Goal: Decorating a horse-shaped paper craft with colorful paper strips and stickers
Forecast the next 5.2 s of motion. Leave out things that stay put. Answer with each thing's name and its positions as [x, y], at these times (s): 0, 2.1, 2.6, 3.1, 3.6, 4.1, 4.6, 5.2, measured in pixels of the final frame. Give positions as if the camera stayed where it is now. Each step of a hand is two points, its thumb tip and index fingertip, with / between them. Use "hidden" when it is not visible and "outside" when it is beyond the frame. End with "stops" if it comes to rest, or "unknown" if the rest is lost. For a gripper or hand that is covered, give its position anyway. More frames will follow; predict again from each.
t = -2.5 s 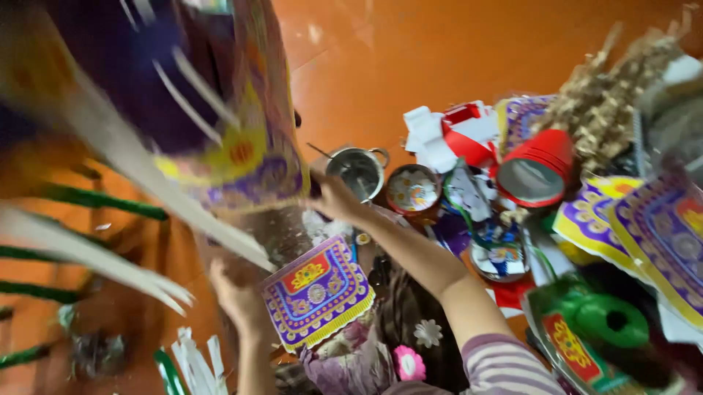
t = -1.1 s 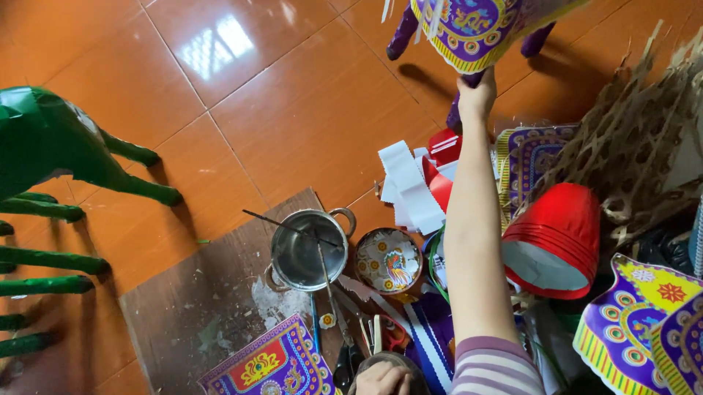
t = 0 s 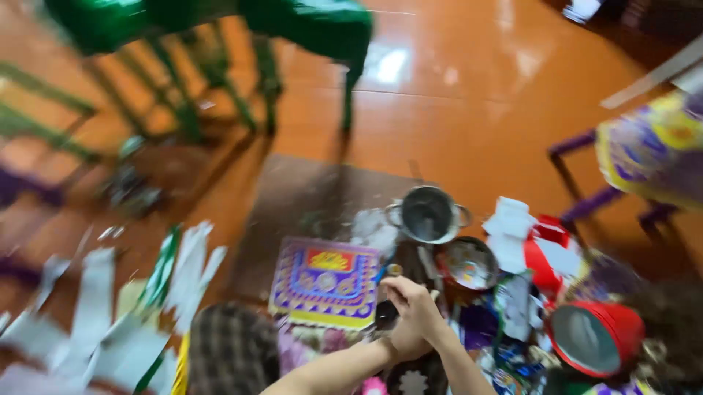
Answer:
plain purple paper horse: hidden outside [169, 147] [287, 171] [300, 157] [299, 160] [286, 153] [275, 155]
left hand: [434, 334]/[431, 331] outside [117, 210]/[105, 189] [240, 231]/[240, 210] [264, 230]/[258, 222] [264, 231]/[257, 227] [263, 222]/[256, 218] [244, 223]/[241, 217]
right hand: [391, 293]/[384, 281] [236, 350]/[245, 359] [288, 256]/[288, 252] [328, 250]/[335, 241] [354, 235]/[359, 231] [355, 238]/[365, 232] [361, 195]/[367, 184] [362, 194]/[365, 184]

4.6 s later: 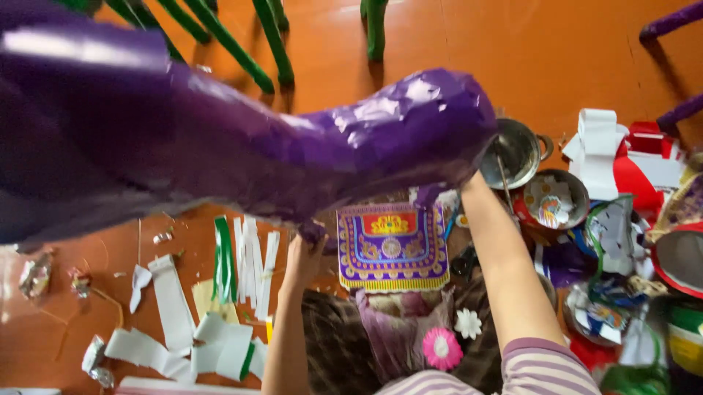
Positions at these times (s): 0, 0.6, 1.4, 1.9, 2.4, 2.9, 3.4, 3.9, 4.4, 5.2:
plain purple paper horse: [341, 148] [327, 155] [352, 150] [352, 148] [340, 156] [349, 141] [353, 123] [353, 123] [380, 126] [390, 124]
thin glue stick: [504, 181] [504, 181] [504, 181] [504, 181] [504, 181] [504, 181] [491, 162] [470, 186] [507, 215] [295, 183]
left hand: [329, 236]/[319, 232] [304, 237]/[296, 228] [276, 195]/[271, 174] [336, 255]/[316, 229] [322, 247]/[311, 236] [323, 246]/[299, 232] [305, 316]/[307, 309] [299, 299]/[299, 294] [343, 254]/[314, 235] [344, 250]/[329, 242]
right hand: [427, 165]/[430, 148] [433, 168]/[432, 153] [440, 174]/[437, 163] [420, 224]/[434, 196] [422, 211]/[431, 196] [425, 223]/[434, 204] [491, 190]/[493, 176] [491, 215]/[485, 212] [521, 291]/[512, 277] [345, 297]/[333, 267]

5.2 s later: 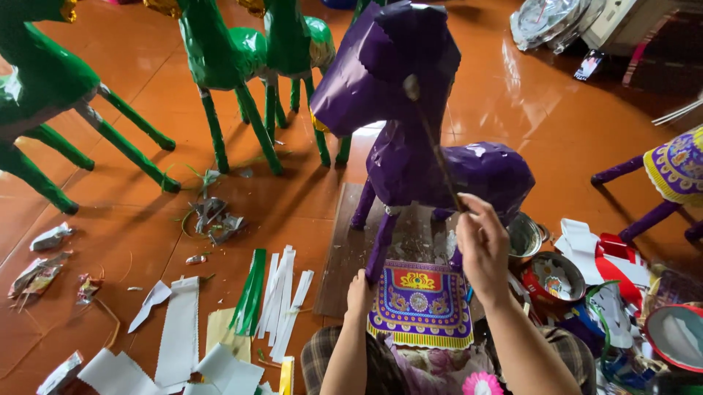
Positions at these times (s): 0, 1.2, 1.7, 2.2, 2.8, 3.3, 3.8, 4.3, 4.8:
plain purple paper horse: [445, 176] [432, 170] [431, 171] [426, 172] [427, 169] [418, 166] [414, 175] [421, 163] [421, 163]
thin glue stick: [437, 151] [469, 228] [521, 226] [387, 233] [490, 229] [524, 207] [541, 236] [507, 218] [507, 218]
left hand: [379, 286]/[367, 277] [382, 279]/[370, 271] [382, 278]/[369, 271] [380, 280]/[369, 273] [380, 276]/[367, 268] [380, 274]/[369, 269] [381, 283]/[366, 280] [373, 306]/[368, 297] [372, 329]/[377, 326]
right hand: [464, 217]/[454, 200] [468, 264]/[460, 258] [498, 256]/[505, 251] [385, 264]/[388, 260] [501, 257]/[493, 255] [520, 239]/[514, 236] [528, 254]/[529, 259] [529, 297]/[526, 292] [448, 313]/[437, 301]

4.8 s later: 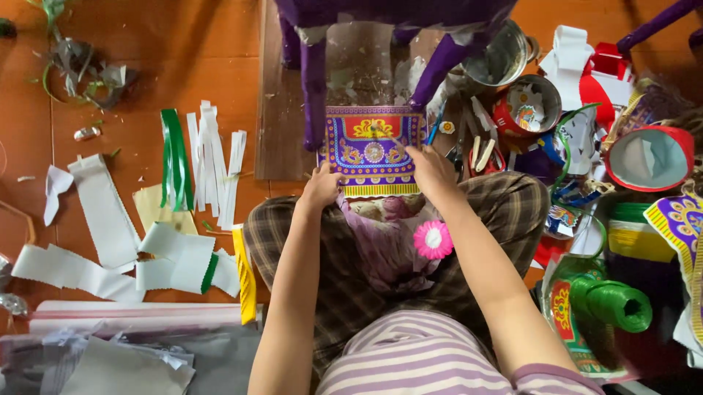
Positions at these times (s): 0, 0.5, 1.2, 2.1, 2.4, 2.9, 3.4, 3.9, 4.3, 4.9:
purple patterned paper saddle: [373, 151] [374, 154] [374, 149] [378, 145] [377, 142] [376, 142] [385, 137] [366, 151] stops
white paper cutout: hidden hidden hidden hidden [608, 134] [587, 140] [626, 106] [372, 167] [363, 176] [352, 176]
left hand: [340, 186]/[345, 181] [341, 187]/[342, 183] [340, 183]/[342, 182] [339, 165]/[340, 160] [338, 162]/[340, 157] [338, 160]/[338, 156] [349, 155]/[347, 151] [363, 169]/[363, 177] [357, 168]/[364, 172] [343, 163]/[334, 149]
right hand: [417, 165]/[406, 153] [417, 182]/[404, 173] [415, 168]/[410, 158] [522, 97]/[537, 85] [596, 134]/[608, 133] [591, 147]/[590, 151] [621, 118]/[608, 122] [385, 168]/[373, 152] [372, 178]/[357, 156] [370, 191]/[348, 168]

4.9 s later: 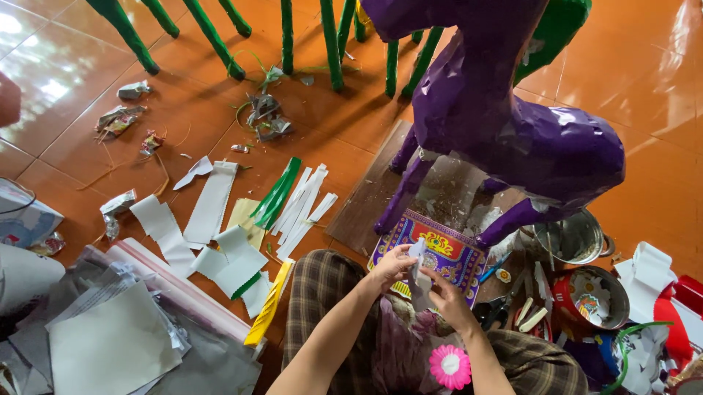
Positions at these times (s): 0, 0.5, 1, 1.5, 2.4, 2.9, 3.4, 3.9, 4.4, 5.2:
white paper cutout: [418, 274] [419, 263] [428, 261] [426, 263] [445, 251] [464, 253] [465, 270] [471, 266] [465, 268] [450, 271]
left hand: [417, 260]/[415, 246] [415, 262]/[413, 250] [423, 259]/[424, 247] [419, 260]/[427, 249] [428, 248]/[429, 238] [439, 252]/[445, 241] [448, 271]/[458, 257] [450, 283]/[455, 260] [441, 287]/[450, 266] [435, 312]/[443, 301]
right hand: [428, 295]/[420, 265] [419, 296]/[417, 283] [419, 295]/[420, 289] [445, 312]/[441, 294] [432, 285]/[445, 264] [438, 286]/[446, 273] [437, 295]/[446, 284] [444, 295]/[450, 290] [418, 324]/[421, 318] [454, 361]/[451, 350]

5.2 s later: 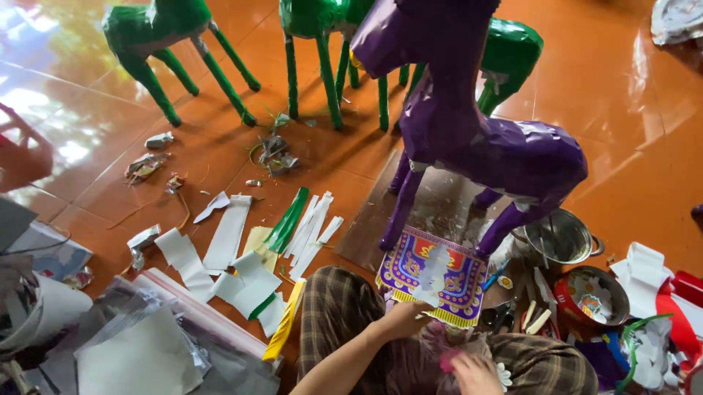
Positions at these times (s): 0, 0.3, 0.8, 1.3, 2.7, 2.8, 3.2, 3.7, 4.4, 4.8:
purple patterned paper saddle: [433, 276] [433, 276] [433, 276] [433, 276] [446, 273] [446, 271] [444, 266] [446, 302] [437, 274] [469, 215]
white paper cutout: [433, 274] [433, 274] [433, 274] [433, 274] [450, 266] [448, 264] [445, 263] [440, 289] [459, 268] [487, 211]
lilac cloth with flowers: [423, 362] [421, 337] [425, 340] [433, 346] [435, 353] stops
left hand: [427, 320]/[433, 310] [466, 359]/[474, 349] [461, 365]/[471, 343] [453, 384]/[465, 357] [406, 267]/[385, 266] [402, 267]/[395, 270] [399, 258]/[401, 261] [400, 261]/[402, 253] [425, 235]/[428, 227] [416, 159]/[416, 165]
right hand: [452, 373]/[448, 363] [455, 384]/[457, 374] [464, 381]/[463, 361] [473, 376]/[469, 356] [452, 302]/[453, 300] [446, 308]/[448, 291] [461, 294]/[458, 287] [463, 335]/[456, 328] [466, 261]/[469, 252] [551, 218]/[550, 213]

